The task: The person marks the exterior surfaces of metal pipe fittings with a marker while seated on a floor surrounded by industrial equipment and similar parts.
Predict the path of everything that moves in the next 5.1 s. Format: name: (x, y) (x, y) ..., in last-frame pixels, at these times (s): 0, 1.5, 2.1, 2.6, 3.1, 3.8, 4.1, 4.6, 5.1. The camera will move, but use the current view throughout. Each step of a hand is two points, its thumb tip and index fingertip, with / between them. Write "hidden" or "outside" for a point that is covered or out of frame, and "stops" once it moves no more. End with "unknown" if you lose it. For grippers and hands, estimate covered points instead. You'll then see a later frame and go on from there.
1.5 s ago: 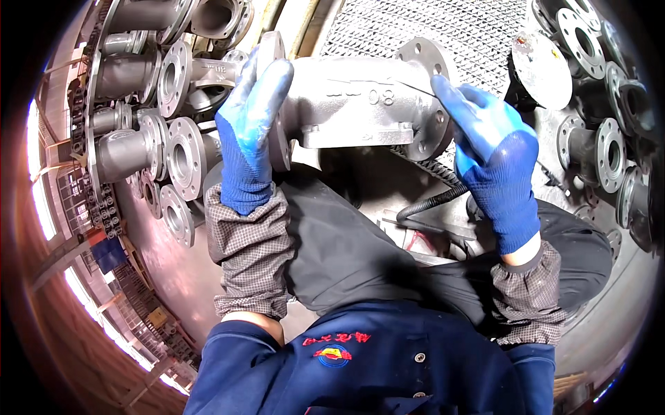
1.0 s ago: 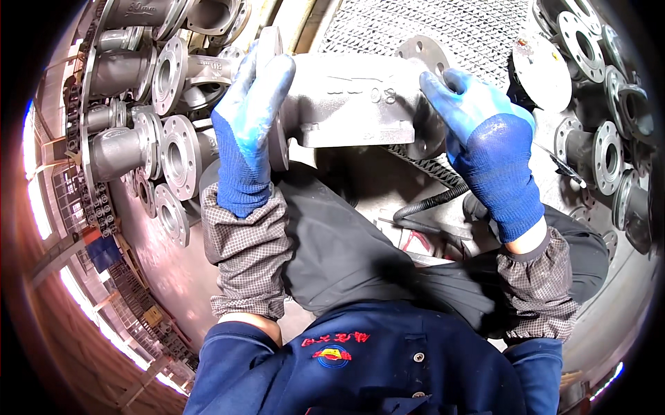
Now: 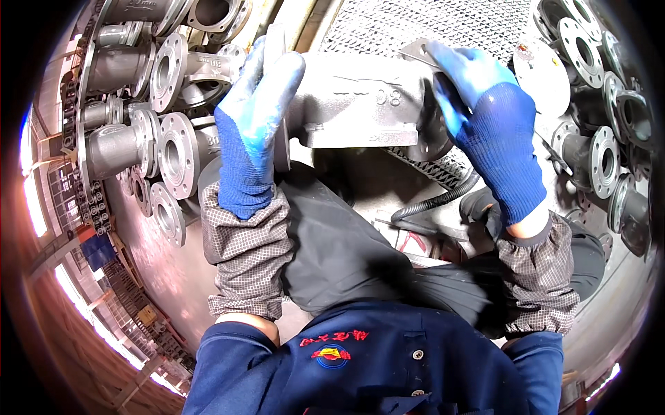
grey flanged metal pipe fitting: (357, 98) (366, 100) (377, 100) (375, 98) (374, 98) (373, 99) (372, 99) (374, 99) (386, 84)
thin metal spatula-like marking tool: (432, 64) (494, 124) (437, 116) (421, 113) (419, 115) (417, 115) (420, 118) (529, 117) (442, 172)
left hand: (296, 83)/(299, 49) (319, 80)/(290, 29) (328, 74)/(279, 31) (332, 75)/(281, 29) (331, 75)/(281, 30) (329, 78)/(278, 31) (324, 77)/(275, 32) (310, 85)/(301, 45) (332, 71)/(328, 39)
right hand: (443, 84)/(434, 49) (499, 141)/(483, 113) (451, 144)/(443, 109) (440, 140)/(430, 110) (446, 146)/(432, 112) (447, 145)/(432, 112) (443, 141)/(430, 115) (527, 129)/(524, 101) (438, 133)/(446, 121)

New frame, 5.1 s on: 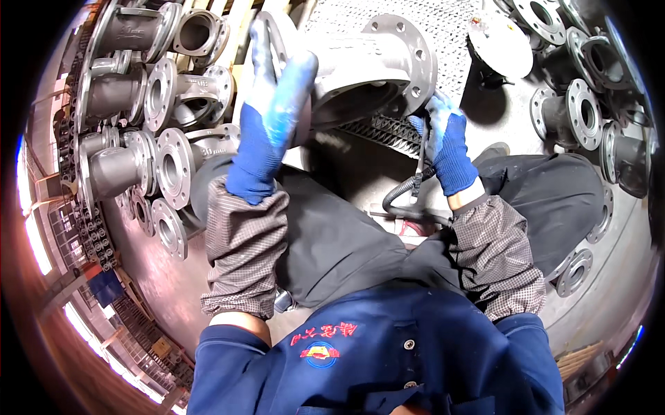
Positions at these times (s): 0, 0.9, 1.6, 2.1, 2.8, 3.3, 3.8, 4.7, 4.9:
grey flanged metal pipe fitting: (351, 75) (335, 113) (304, 108) (322, 98) (306, 100) (252, 114) (376, 110) (398, 88) (356, 51)
thin metal spatula-like marking tool: (423, 150) (437, 125) (417, 86) (430, 80) (432, 96) (462, 61) (483, 37) (485, 33) outside
left hand: (299, 65)/(292, 41) (239, 70)/(271, 60) (209, 87)/(241, 72) (229, 76)/(248, 61) (279, 81)/(280, 46) (219, 41)/(225, 31) (334, 76)/(325, 59) (357, 42)/(365, 51) (318, 16)/(327, 25)
right hand: (412, 115)/(417, 102) (437, 84)/(427, 68) (414, 70)/(399, 57) (427, 71)/(418, 46) (408, 58)/(397, 25) (309, 64)/(309, 23) (469, 61)/(462, 39) (471, 57)/(463, 51) outside

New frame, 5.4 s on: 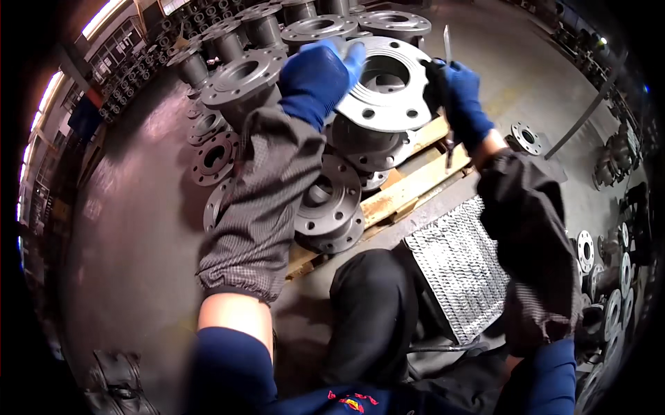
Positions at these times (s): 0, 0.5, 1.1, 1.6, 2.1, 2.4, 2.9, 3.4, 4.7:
grey flanged metal pipe fitting: (378, 102) (364, 82) stops
grey flanged metal pipe fitting: hidden hidden outside outside outside (496, 406) (572, 323) (500, 263) (523, 299)
thin metal spatula-like marking tool: (449, 83) (424, 155) outside outside outside outside (503, 369) (539, 256) (551, 306)
left hand: (360, 47)/(339, 50) (312, 68)/(321, 52) (541, 217)/(550, 205) (490, 407)/(487, 399) (504, 398)/(492, 399) (535, 381)/(523, 383) (578, 274)/(580, 264) (481, 210)/(486, 213) (523, 272)/(526, 260)
right hand: (435, 60)/(430, 64) (434, 154)/(432, 156) outside outside outside outside (575, 336)/(581, 327) (532, 268)/(525, 262) (546, 307)/(540, 299)

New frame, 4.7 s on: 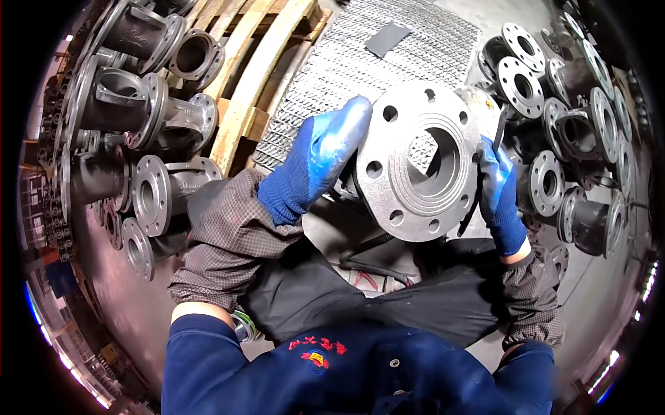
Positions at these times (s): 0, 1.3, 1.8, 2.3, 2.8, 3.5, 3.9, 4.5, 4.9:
grey flanged metal pipe fitting: (414, 163) (324, 166) (290, 173) (324, 169) (296, 195) (322, 157) (306, 141) (290, 172) (297, 148)
thin metal spatula-like marking tool: (496, 143) (422, 113) (383, 122) (433, 124) (388, 158) (455, 173) (391, 195) (380, 159) (397, 135)
left hand: (362, 133)/(369, 110) (264, 164)/(269, 143) (228, 136)/(246, 129) (288, 154)/(285, 131) (250, 129)/(245, 110) (282, 163)/(253, 111) (257, 151)/(228, 111) (223, 165)/(223, 141) (228, 140)/(226, 111)
right hand: (484, 150)/(474, 137) (402, 124)/(385, 102) (345, 124)/(343, 113) (407, 125)/(400, 112) (352, 160)/(339, 147) (444, 151)/(425, 154) (383, 163)/(371, 166) (353, 162)/(351, 131) (380, 111)/(373, 116)

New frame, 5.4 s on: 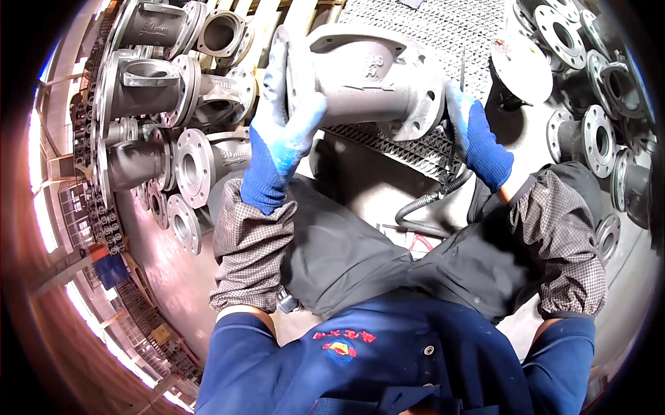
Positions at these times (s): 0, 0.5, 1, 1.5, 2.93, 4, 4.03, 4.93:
grey flanged metal pipe fitting: (362, 79) (329, 111) (334, 112) (346, 120) (346, 119) (349, 109) stops
thin metal spatula-like marking tool: (460, 99) (435, 99) (446, 117) (454, 137) (497, 152) (510, 97) (509, 98) (514, 113)
left hand: (321, 102)/(285, 52) (267, 133)/(269, 109) (279, 130)/(260, 106) (292, 154)/(257, 114) (302, 148)/(260, 112) (299, 144)/(256, 108) (298, 145)/(256, 109) (305, 144)/(257, 109)
right hand: (441, 85)/(437, 92) (416, 89)/(412, 104) (424, 117)/(416, 117) (435, 145)/(429, 142) (492, 157)/(478, 173) (515, 109)/(511, 95) stops

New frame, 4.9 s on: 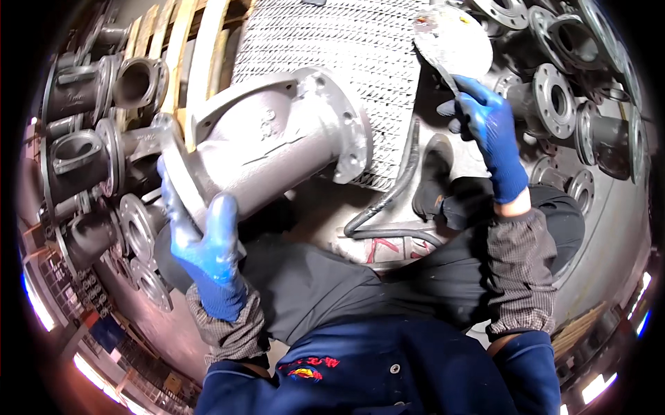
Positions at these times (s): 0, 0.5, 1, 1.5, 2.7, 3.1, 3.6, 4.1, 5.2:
thin metal spatula-like marking tool: (459, 98) (358, 169) (353, 169) (348, 167) (351, 161) (344, 166) (344, 166) (341, 166) (357, 162)
right hand: (462, 95)/(451, 80) (369, 183)/(349, 161) (364, 177)/(344, 153) (361, 180)/(341, 155) (366, 178)/(352, 149) (365, 188)/(350, 161) (363, 188)/(348, 160) (360, 188)/(346, 160) (372, 169)/(361, 147)

